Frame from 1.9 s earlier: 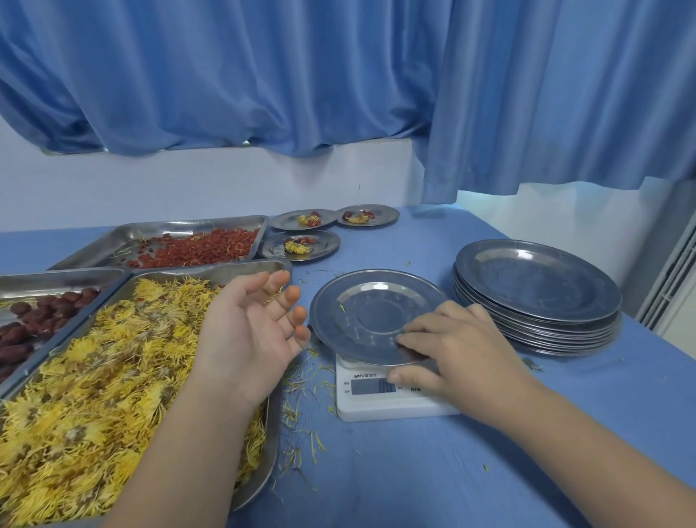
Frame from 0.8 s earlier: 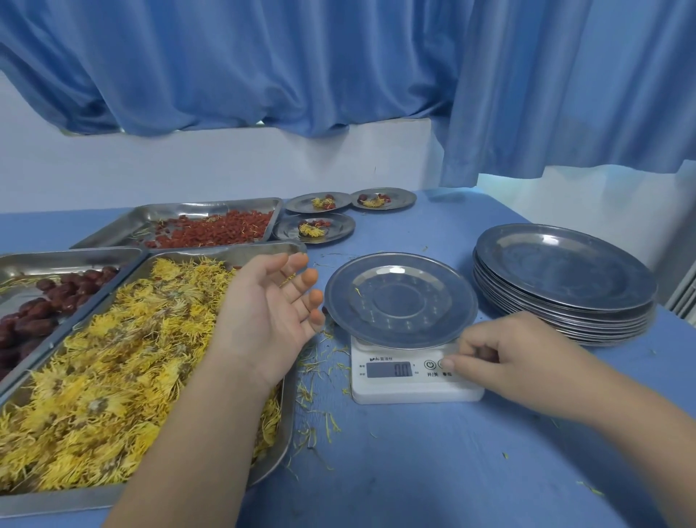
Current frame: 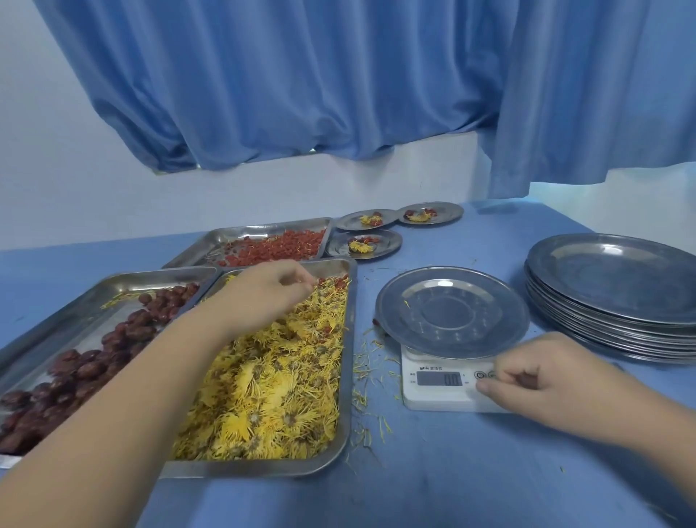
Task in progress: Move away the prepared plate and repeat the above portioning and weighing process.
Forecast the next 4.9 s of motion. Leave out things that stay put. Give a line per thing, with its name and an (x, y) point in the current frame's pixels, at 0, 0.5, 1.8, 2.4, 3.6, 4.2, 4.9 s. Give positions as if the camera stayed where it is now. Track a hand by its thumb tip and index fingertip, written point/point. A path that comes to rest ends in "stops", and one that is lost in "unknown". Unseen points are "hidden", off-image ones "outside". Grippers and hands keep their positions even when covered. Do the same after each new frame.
dried yellow chrysanthemum: hidden (302, 307) (440, 306) stops
red date: hidden hidden hidden hidden (289, 291) (344, 298) (408, 306)
left hand: (311, 283)/(318, 285) (306, 298)/(319, 299) (421, 293)/(424, 287) (201, 271)/(203, 278) (293, 279)/(306, 271) (422, 284)/(417, 286) (289, 229)/(293, 238)
right hand: (477, 386)/(531, 386) (482, 378)/(531, 387) (475, 366)/(520, 382) (385, 343)/(426, 370) (414, 317)/(451, 352) (461, 284)/(486, 325) (396, 221)/(401, 233)

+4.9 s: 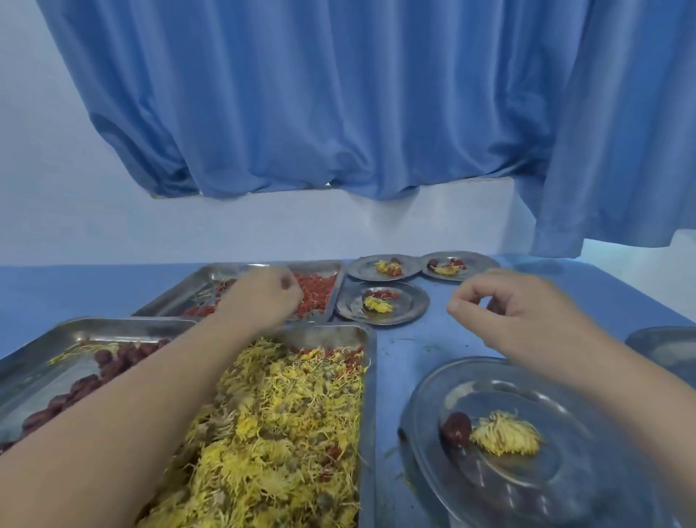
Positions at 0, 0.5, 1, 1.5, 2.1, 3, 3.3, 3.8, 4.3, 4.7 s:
left hand: (293, 285)/(297, 298) (290, 279)/(289, 285) (282, 303)/(292, 311) (284, 302)/(284, 302) (293, 290)/(294, 290) (294, 305)/(297, 306) (286, 294)/(297, 301) (369, 298)/(379, 297) (503, 349)/(520, 354) (449, 313)/(490, 339)
right hand: (449, 305)/(455, 323) (444, 326)/(438, 326) (458, 324)/(453, 327) (467, 312)/(467, 325) (472, 303)/(478, 320) (481, 298)/(487, 322) (481, 296)/(487, 317) (495, 285)/(502, 306) (536, 266)/(545, 292) (634, 334)/(637, 359)

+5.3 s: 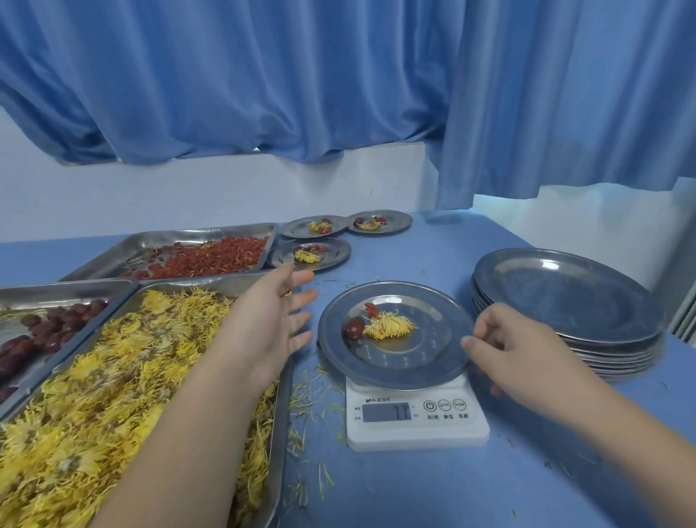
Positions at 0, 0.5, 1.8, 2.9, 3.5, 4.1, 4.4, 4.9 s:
small steel plate: (396, 333) (399, 326) (388, 250) stops
wide steel plate: (568, 293) (568, 293) (568, 293) (568, 293) (568, 293) (561, 295) (539, 276) (415, 303)
left hand: (292, 265)/(320, 275) (308, 266)/(326, 275) (241, 257)/(268, 253) (303, 253)/(333, 253) (327, 275)/(348, 277) (328, 276)/(351, 281) (326, 276)/(352, 280) (292, 268)/(300, 264)
right hand: (462, 338)/(476, 343) (469, 337)/(468, 343) (403, 254)/(408, 246) (433, 236)/(426, 227) (537, 326)/(526, 324) (565, 327)/(533, 304) (582, 304)/(552, 294) (470, 331)/(460, 336)

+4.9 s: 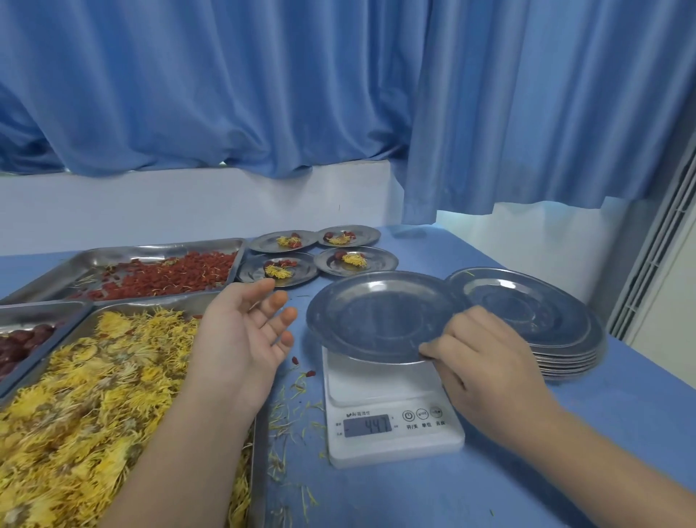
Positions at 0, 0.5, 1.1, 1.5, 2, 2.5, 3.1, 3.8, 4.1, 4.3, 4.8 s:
wide steel plate: (389, 316) (379, 335) stops
left hand: (269, 285)/(278, 281) (273, 285)/(282, 283) (276, 287)/(287, 285) (277, 289)/(289, 286) (282, 288)/(293, 287) (291, 284)/(302, 284) (166, 312)/(183, 322) (162, 396)/(168, 379) (162, 361)/(164, 344) (168, 375)/(199, 362) (179, 406)/(201, 396)
right hand: (442, 341)/(434, 346) (425, 379)/(418, 376) (448, 433)/(449, 418) (442, 446)/(434, 418) (425, 438)/(434, 416) (423, 421)/(469, 421) (393, 410)/(452, 414) (390, 436)/(448, 444) (392, 436)/(454, 443) (392, 437)/(454, 441) (395, 434)/(460, 441)

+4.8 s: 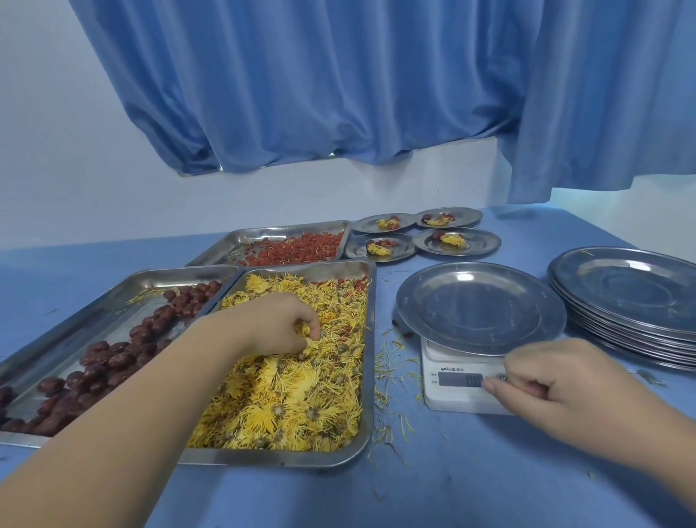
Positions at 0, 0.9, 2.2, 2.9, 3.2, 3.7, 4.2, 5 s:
pair of dried yellow chrysanthemums: hidden (307, 309) (446, 276) (461, 317) stops
left hand: (307, 343)/(322, 338) (314, 298)/(320, 299) (448, 270)/(457, 274) (434, 255)/(445, 276) (361, 269)/(369, 279) (176, 303)/(177, 321) (160, 328)/(184, 327) (184, 303)/(186, 298)
right hand: (487, 382)/(554, 393) (491, 382)/(557, 393) (506, 354)/(581, 368) (494, 364)/(560, 377) (451, 360)/(506, 378) (388, 364)/(434, 378) (389, 368)/(438, 382) (390, 369)/(442, 381)

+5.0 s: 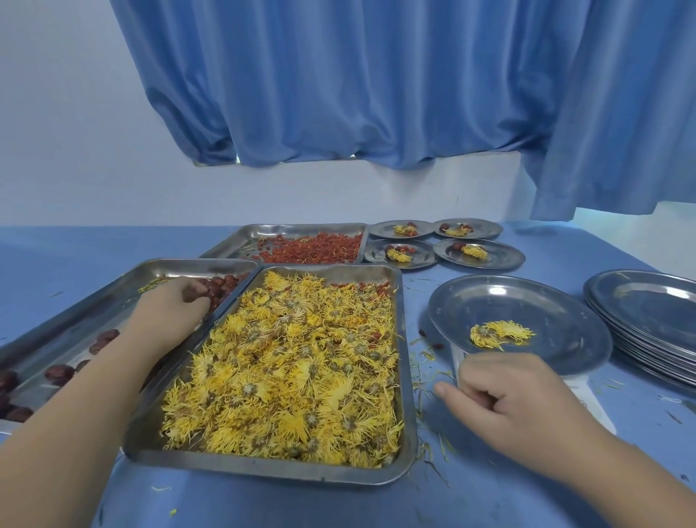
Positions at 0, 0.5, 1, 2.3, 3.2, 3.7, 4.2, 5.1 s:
red date: (200, 296) (412, 289) (472, 299) (477, 321) stops
pinch of goji berries: hidden hidden hidden hidden hidden hidden (335, 244) (499, 277)
left hand: (206, 296)/(207, 291) (413, 281)/(420, 282) (487, 298)/(484, 296) (331, 266)/(331, 269) (319, 260)/(320, 267) (320, 249)/(326, 251) (332, 246)/(339, 246) (493, 276)/(511, 272)
right hand: (441, 384)/(500, 401) (463, 362)/(530, 382) (499, 307)/(559, 319) (473, 249)/(485, 261) (477, 248)/(488, 261) (482, 244)/(501, 256) (492, 233)/(507, 248) (535, 194)/(549, 216)

